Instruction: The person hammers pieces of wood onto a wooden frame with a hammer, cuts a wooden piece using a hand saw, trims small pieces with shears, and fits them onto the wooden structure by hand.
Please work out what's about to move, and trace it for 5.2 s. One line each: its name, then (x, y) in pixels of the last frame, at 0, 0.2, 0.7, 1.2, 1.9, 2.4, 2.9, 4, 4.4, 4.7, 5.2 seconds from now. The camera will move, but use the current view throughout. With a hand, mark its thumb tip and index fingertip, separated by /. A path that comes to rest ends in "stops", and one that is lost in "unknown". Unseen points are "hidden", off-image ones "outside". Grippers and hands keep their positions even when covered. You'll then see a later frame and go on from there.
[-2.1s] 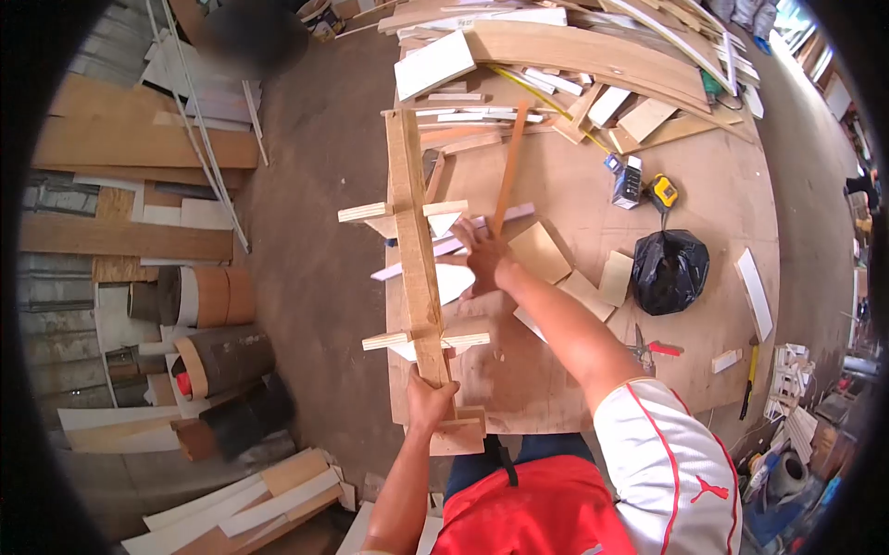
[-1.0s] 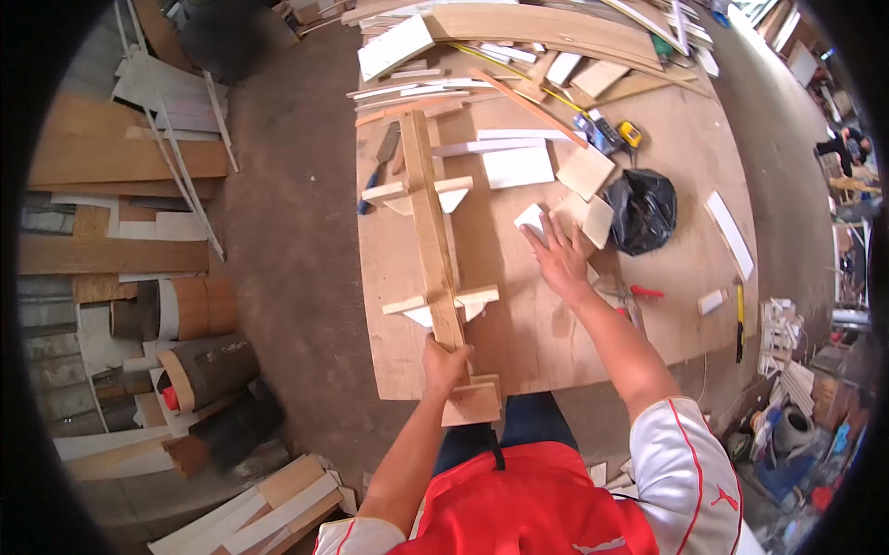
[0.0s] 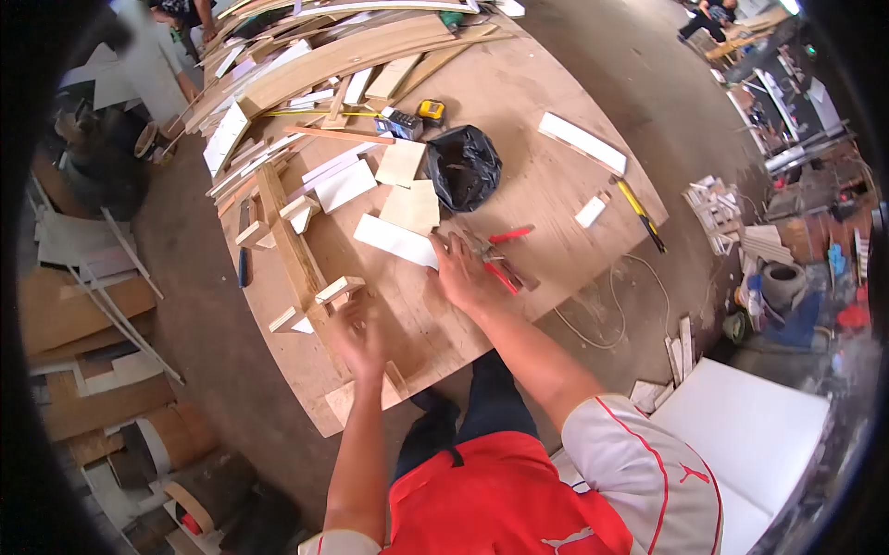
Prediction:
small white-faced wood block: (592, 211) (592, 211) (586, 197) (522, 224) (484, 256) (451, 266) (319, 293) (361, 253) stops
left hand: (379, 313)/(351, 302) (437, 241)/(418, 229) (566, 215)/(556, 216) (529, 236)/(525, 243) (499, 263)/(489, 268) (454, 262)/(446, 267) (290, 302)/(288, 299) (290, 320)/(289, 307) (291, 320)/(291, 308) (316, 298)/(307, 283) (430, 236)/(413, 216)
right hand: (433, 270)/(438, 238) (445, 236)/(449, 212) (577, 209)/(591, 196) (541, 253)/(536, 245) (531, 243)/(529, 229) (471, 265)/(450, 236) (320, 295)/(322, 280) (366, 257)/(373, 247) (358, 299)/(366, 288) (372, 296)/(381, 281) (436, 237)/(441, 209)

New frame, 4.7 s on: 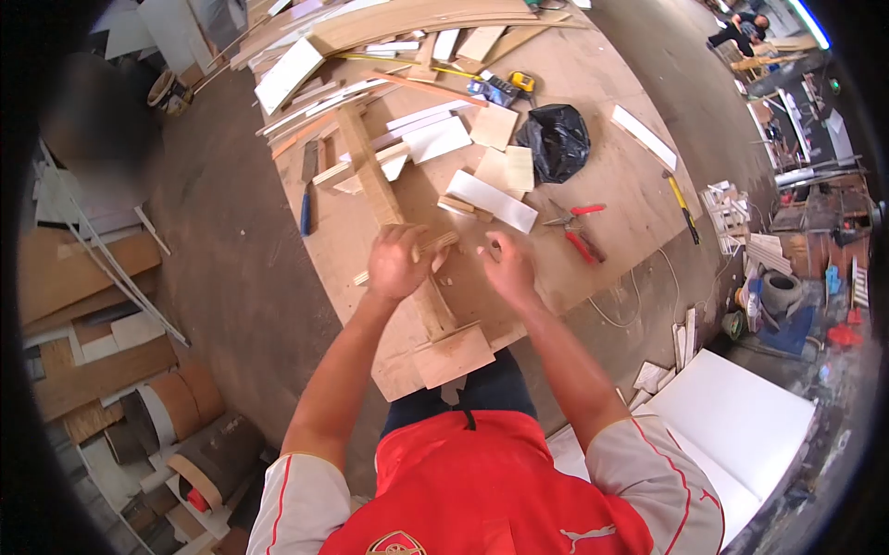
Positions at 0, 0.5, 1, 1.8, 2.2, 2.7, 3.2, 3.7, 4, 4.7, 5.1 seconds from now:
small white-faced wood block: (460, 208) (460, 208) (471, 213) (488, 221) (513, 237) (557, 306) (607, 358) (680, 367) (730, 307) (748, 226) (726, 245)
left hand: (437, 248)/(426, 232) (533, 200)/(516, 179) (485, 194)/(466, 178) (485, 212)/(464, 210) (505, 238)/(487, 239) (544, 313)/(532, 302) (580, 381)/(572, 362) (670, 386)/(661, 363) (730, 325)/(723, 306) (743, 232)/(737, 231) (734, 256)/(722, 250)
right hand: (481, 251)/(490, 237) (535, 202)/(541, 177) (558, 169)/(561, 156) (583, 230)/(590, 200) (581, 244)/(587, 211) (573, 319)/(564, 280) (626, 369)/(626, 346) (702, 365)/(713, 364) (745, 300)/(746, 281) (762, 224)/(763, 211) (737, 239)/(736, 222)

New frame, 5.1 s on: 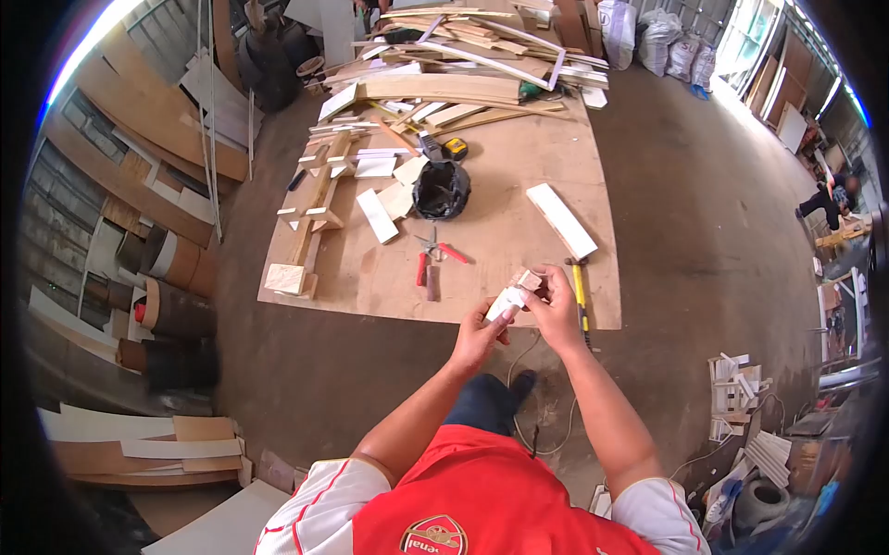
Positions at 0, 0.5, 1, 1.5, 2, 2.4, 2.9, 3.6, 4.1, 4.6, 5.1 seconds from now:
small white-faced wood block: (511, 298) (394, 185) (380, 129) (382, 106) (372, 105) (348, 101) (336, 114) (345, 171) (309, 211) (241, 282) (223, 273)
long white-faced wood batten: hidden hidden hidden hidden (389, 105) (367, 115) (355, 135) (370, 200) (335, 242) (264, 312) (245, 291)
left hand: (510, 311)/(510, 306) (389, 191)/(392, 203) (375, 130)/(380, 141) (379, 105)/(386, 112) (369, 106)/(379, 111) (346, 111)/(355, 106) (337, 129)/(348, 123) (347, 195)/(356, 185) (312, 240)/(323, 225) (245, 308)/(253, 292) (230, 295)/(237, 279)
right hand: (525, 293)/(531, 270) (402, 185)/(406, 170) (390, 120)/(397, 116) (400, 109)/(406, 106) (389, 112)/(398, 114) (368, 129)/(374, 111) (356, 159)/(365, 137) (375, 246)/(385, 216) (340, 296)/(349, 262) (267, 358)/(274, 329) (250, 330)/(257, 303)

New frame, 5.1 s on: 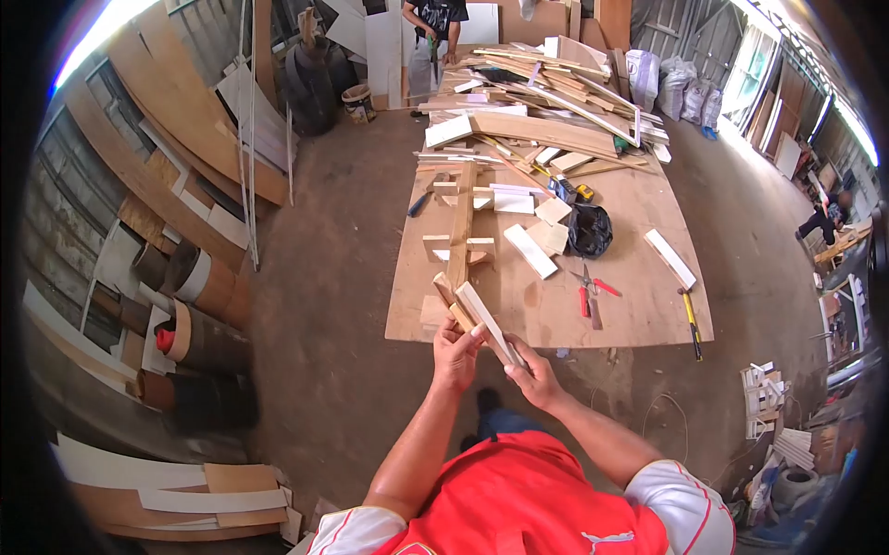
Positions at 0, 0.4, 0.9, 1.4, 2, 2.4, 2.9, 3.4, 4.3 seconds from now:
small white-faced wood block: (451, 301) (384, 250) (305, 224) (323, 197) (385, 149) (406, 140) (424, 125) (421, 114) (432, 124)
long white-faced wood batten: (486, 323) (424, 273) (334, 246) (342, 229) (394, 174) (448, 167) (456, 165) stops
white panel with nails: (447, 132) (447, 132) (447, 132) (447, 132) (447, 132) (447, 132) (450, 131) (449, 121) (468, 110)
left hand: (477, 328)/(472, 309) (410, 267)/(408, 254) (319, 233)/(321, 229) (327, 209)/(331, 205) (387, 155)/(390, 160) (411, 145)/(411, 151) (427, 127)/(429, 132) (423, 115)/(427, 119) (432, 126)/(435, 131)
right hand: (509, 368)/(507, 337) (450, 299)/(442, 275) (328, 259)/(338, 247) (325, 224)/(338, 228) (381, 162)/(392, 172) (434, 160)/(444, 162) (458, 129)/(460, 137) (449, 122)/(457, 123) (441, 133)/(450, 136)

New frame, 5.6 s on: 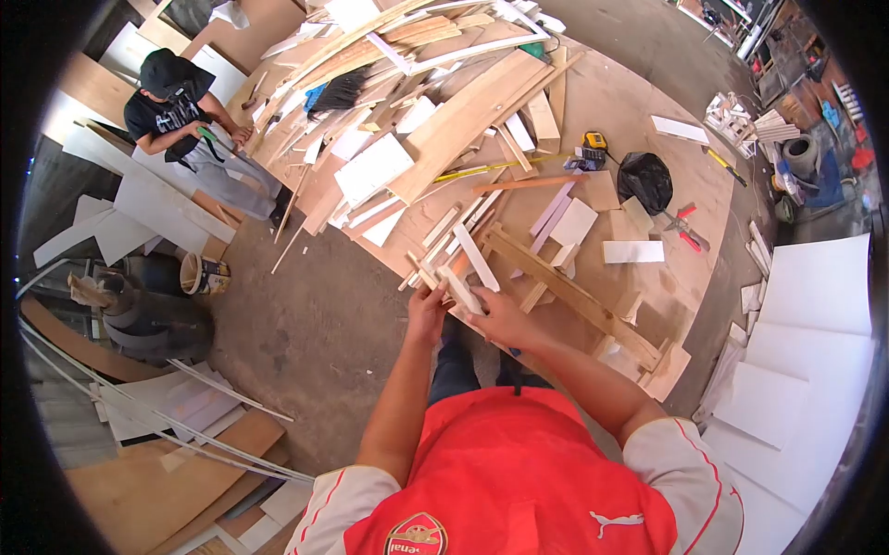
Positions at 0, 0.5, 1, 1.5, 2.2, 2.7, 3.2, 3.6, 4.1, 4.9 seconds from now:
small white-faced wood block: (422, 272) (396, 261) (364, 203) (336, 194) (356, 195) (388, 206) (395, 214) (397, 226) (410, 227) (507, 253)
short white-faced wood batten: (460, 290) (412, 245) stops
long wide plywood plank: (465, 122) (465, 122) (466, 124) (487, 138) (464, 114) (492, 121) (506, 139) stops
small white square board: hidden hidden hidden (427, 128) (427, 128) (427, 128) (427, 128) (431, 129) (484, 124) (614, 240)
left hand: (443, 283)/(444, 275) (414, 268)/(413, 268) (376, 204)/(379, 202) (336, 189)/(345, 183) (374, 197)/(369, 195) (403, 213)/(398, 212) (409, 222)/(403, 220) (409, 236)/(405, 230) (427, 237)/(422, 233) (523, 271)/(516, 265)
right hand: (471, 317)/(474, 289) (427, 269)/(436, 248) (423, 179)/(428, 184) (482, 198)/(484, 200) (434, 172)/(446, 158) (445, 192)/(452, 188) (450, 152)/(456, 152) (439, 131)/(442, 136) (503, 123)/(499, 125) (640, 248)/(639, 243)

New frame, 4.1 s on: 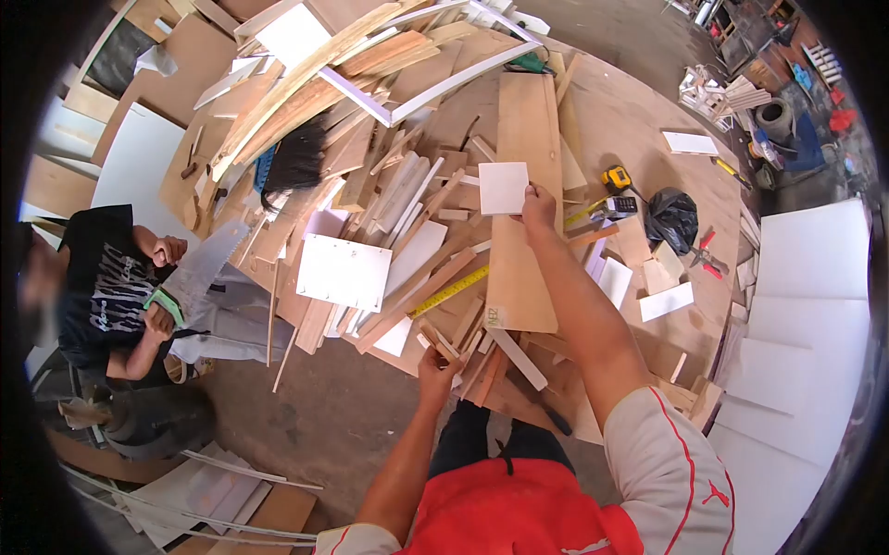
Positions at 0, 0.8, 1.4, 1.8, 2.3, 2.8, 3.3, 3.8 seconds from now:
small white-faced wood block: (439, 344) (566, 366) (549, 376) (469, 368) (339, 380) (323, 396) (627, 475) (754, 472)
small white square board: (503, 187) (647, 293) stops
green-handled hand saw: (195, 273) (195, 273) (195, 273) (195, 273) (378, 289) (385, 302) (690, 467) (797, 490)
left hand: (464, 356)/(453, 346) (585, 382)/(575, 373) (571, 388)/(553, 377) (499, 383)/(487, 371) (345, 392)/(349, 380) (322, 410)/(327, 398) (615, 486)/(616, 469) (737, 482)/(741, 471)
right hand: (527, 184)/(519, 184) (676, 300)/(672, 292) (589, 361)/(590, 349) (502, 363)/(503, 347) (323, 342)/(327, 319) (326, 328)/(344, 309) (640, 481)/(642, 459) (770, 470)/(770, 462)

